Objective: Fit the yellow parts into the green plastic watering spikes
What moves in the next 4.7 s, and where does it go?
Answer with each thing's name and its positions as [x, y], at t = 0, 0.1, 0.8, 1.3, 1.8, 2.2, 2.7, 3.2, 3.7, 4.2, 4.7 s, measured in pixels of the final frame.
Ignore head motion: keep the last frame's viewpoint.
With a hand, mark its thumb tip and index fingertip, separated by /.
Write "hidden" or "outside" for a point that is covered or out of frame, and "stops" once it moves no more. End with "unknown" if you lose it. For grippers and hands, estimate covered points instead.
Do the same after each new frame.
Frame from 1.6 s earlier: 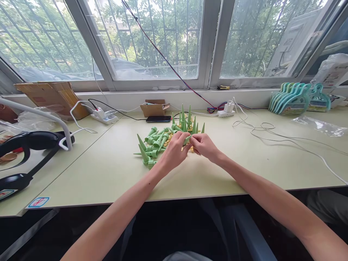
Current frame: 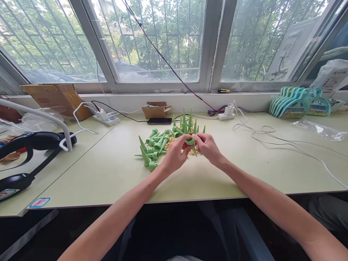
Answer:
green plastic watering spike: [191, 144] [191, 143] [193, 134] [189, 142] [189, 145] [190, 145] [188, 143] stops
left hand: [192, 146]/[193, 141] [192, 146]/[193, 141] [191, 139]/[187, 137] [190, 137]/[189, 140] [190, 140]/[186, 135] [191, 143]/[188, 134] [190, 141]/[188, 137] [190, 140]/[186, 139] stops
right hand: [193, 135]/[199, 145] [193, 135]/[199, 145] [200, 129]/[201, 141] [193, 135]/[196, 144] [190, 137]/[197, 146] [190, 138]/[196, 147] stops

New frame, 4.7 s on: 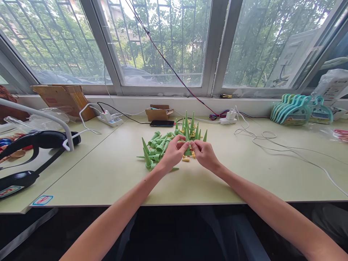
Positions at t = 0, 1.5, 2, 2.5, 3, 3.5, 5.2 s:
green plastic watering spike: [188, 147] [186, 149] [184, 150] [183, 151] [186, 147] [188, 141] [187, 140]
left hand: [192, 142]/[188, 142] [189, 142]/[187, 141] [188, 140]/[187, 142] [189, 139]/[189, 146] [193, 140]/[192, 151] [190, 138]/[197, 148] [188, 138]/[190, 150]
right hand: [191, 143]/[198, 152] [189, 146]/[195, 154] [186, 148]/[191, 155] [185, 151]/[193, 155] [186, 153]/[193, 155] stops

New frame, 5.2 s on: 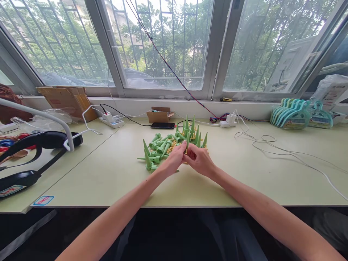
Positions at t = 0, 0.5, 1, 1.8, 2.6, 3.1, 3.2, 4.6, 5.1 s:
green plastic watering spike: [188, 142] [188, 142] [187, 142] [188, 145] [182, 148] [184, 152] [186, 154] [182, 150] [182, 150]
small yellow plastic valve: hidden hidden hidden hidden [186, 158] [191, 154] stops
right hand: [184, 156]/[192, 158] [184, 156]/[192, 158] [184, 155]/[192, 157] [196, 141]/[199, 150] [187, 162]/[190, 163] [192, 156]/[193, 160] [194, 155]/[194, 159] [193, 158]/[196, 160] [196, 157]/[196, 158]

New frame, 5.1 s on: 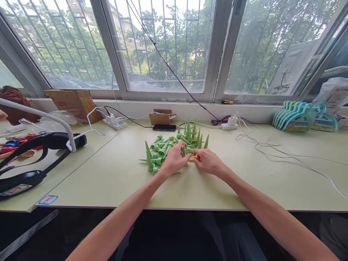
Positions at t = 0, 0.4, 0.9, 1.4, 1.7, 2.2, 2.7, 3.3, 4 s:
left hand: [190, 154]/[188, 148] [191, 154]/[188, 149] [191, 154]/[189, 149] [191, 153]/[189, 149] [192, 152]/[189, 149] [192, 150]/[190, 154] stops
right hand: [198, 159]/[198, 160] [199, 159]/[196, 160] [198, 158]/[197, 161] [196, 155]/[198, 158] [196, 152]/[196, 154] [193, 151]/[193, 154] stops

